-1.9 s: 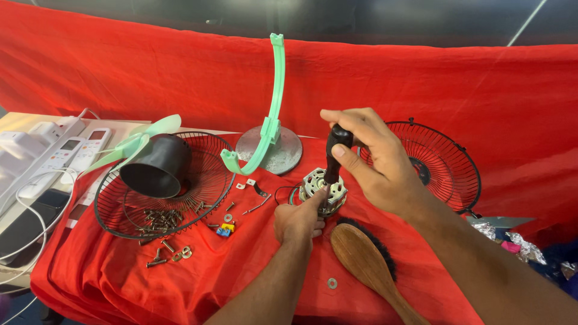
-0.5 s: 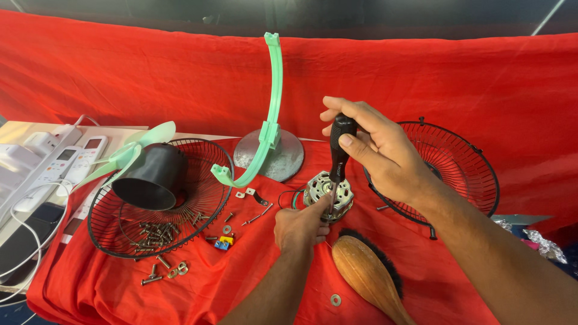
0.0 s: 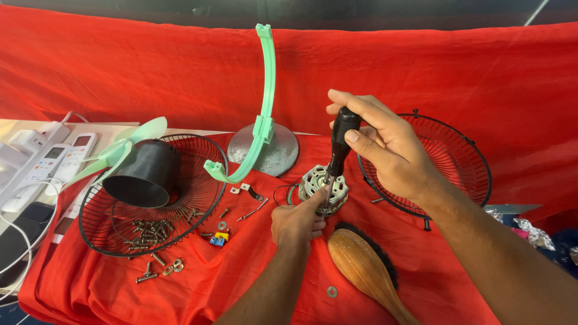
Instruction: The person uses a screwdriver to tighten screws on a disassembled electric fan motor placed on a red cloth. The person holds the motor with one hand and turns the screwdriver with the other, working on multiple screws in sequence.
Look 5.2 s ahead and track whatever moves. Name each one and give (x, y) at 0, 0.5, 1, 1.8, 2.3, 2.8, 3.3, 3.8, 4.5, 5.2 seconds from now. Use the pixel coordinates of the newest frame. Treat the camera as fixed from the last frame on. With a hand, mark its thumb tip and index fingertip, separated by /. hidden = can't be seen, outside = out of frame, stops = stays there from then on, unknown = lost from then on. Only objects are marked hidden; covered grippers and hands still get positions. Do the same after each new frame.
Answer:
black-handled screwdriver: (340, 147) (337, 149) (335, 155) (330, 159) (333, 156) (335, 157) (338, 157) (338, 161) (338, 158) (333, 161)
right hand: (347, 136)/(332, 96) (344, 134)/(330, 97) (339, 139)/(329, 102) (334, 151)/(322, 111) (337, 143)/(323, 105) (344, 142)/(328, 106) (345, 140)/(328, 107) (330, 143)/(330, 115) (343, 138)/(330, 110) (339, 144)/(322, 114)

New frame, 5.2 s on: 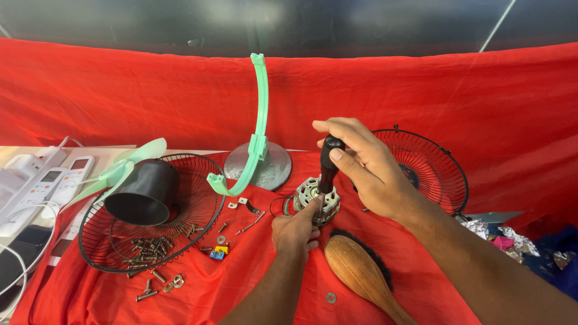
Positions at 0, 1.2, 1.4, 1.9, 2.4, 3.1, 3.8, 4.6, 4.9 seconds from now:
black-handled screwdriver: (329, 170) (331, 167) (330, 171) (325, 171) (328, 174) (323, 177) (326, 182) (322, 176) (326, 180)
right hand: (334, 155)/(318, 128) (338, 155)/(326, 120) (332, 159)/(322, 128) (328, 164)/(314, 127) (331, 160)/(318, 132) (329, 168)/(316, 133) (320, 178)/(313, 144) (331, 167)/(312, 134) (321, 171)/(313, 143)

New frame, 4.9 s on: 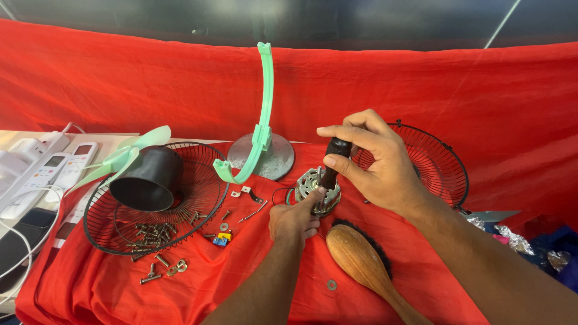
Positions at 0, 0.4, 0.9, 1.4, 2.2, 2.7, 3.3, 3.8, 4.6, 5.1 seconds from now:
right hand: (328, 160)/(321, 131) (342, 157)/(323, 123) (337, 156)/(321, 120) (337, 153)/(322, 119) (342, 145)/(327, 119) (335, 154)/(323, 127) (343, 146)/(331, 121) (339, 147)/(327, 122) (337, 151)/(326, 118) (335, 153)/(322, 121)

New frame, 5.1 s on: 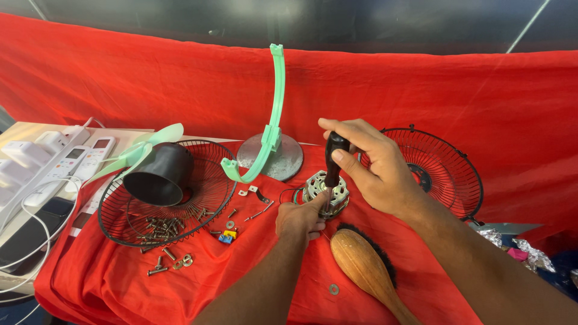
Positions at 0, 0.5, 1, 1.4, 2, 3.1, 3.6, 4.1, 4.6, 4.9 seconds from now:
black-handled screwdriver: (333, 165) (337, 165) (343, 166) (334, 166) (336, 165) (340, 166) (345, 168) (340, 166) stops
right hand: (336, 155)/(323, 123) (344, 144)/(329, 119) (341, 145)/(338, 126) (338, 150)/(324, 121) (341, 147)/(327, 117) (336, 147)/(334, 131) (340, 146)/(337, 135) (339, 145)/(330, 127) (347, 145)/(332, 119) (339, 146)/(329, 126)

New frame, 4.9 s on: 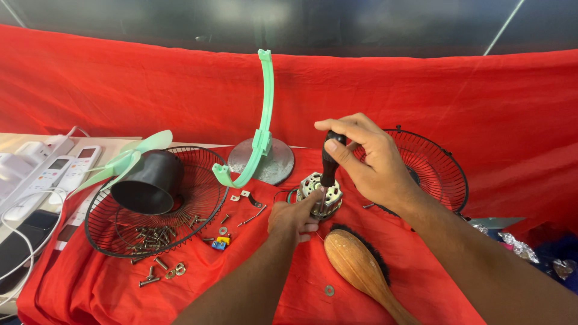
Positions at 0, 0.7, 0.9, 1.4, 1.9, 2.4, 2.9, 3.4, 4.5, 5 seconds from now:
black-handled screwdriver: (330, 165) (328, 166) (325, 167) (333, 161) (329, 162) (338, 161) (333, 161) (336, 161) (343, 163) (339, 163)
right hand: (332, 145)/(321, 126) (324, 151)/(319, 133) (321, 157)/(311, 135) (343, 141)/(330, 122) (334, 144)/(325, 125) (329, 145)/(332, 126) (332, 146)/(326, 123) (344, 141)/(330, 117) (339, 144)/(339, 127) (331, 149)/(330, 130)

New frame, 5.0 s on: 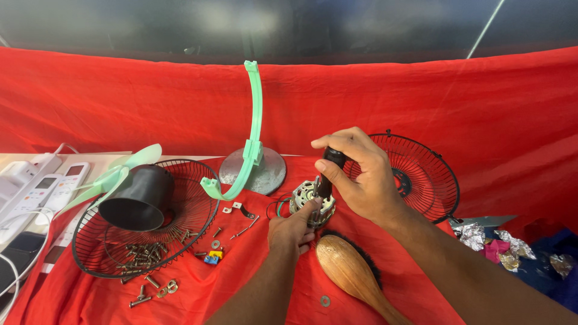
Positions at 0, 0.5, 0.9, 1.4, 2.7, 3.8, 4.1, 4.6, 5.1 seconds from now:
black-handled screwdriver: (327, 177) (323, 173) (327, 176) (320, 174) (319, 178) (316, 174) (322, 172) (319, 173) (317, 179)
right hand: (319, 163)/(317, 145) (324, 158)/(311, 132) (315, 159)/(320, 143) (313, 161)/(309, 141) (317, 169)/(307, 138) (318, 167)/(304, 138) (317, 166)/(312, 140) (318, 166)/(307, 135) (313, 173)/(308, 142)

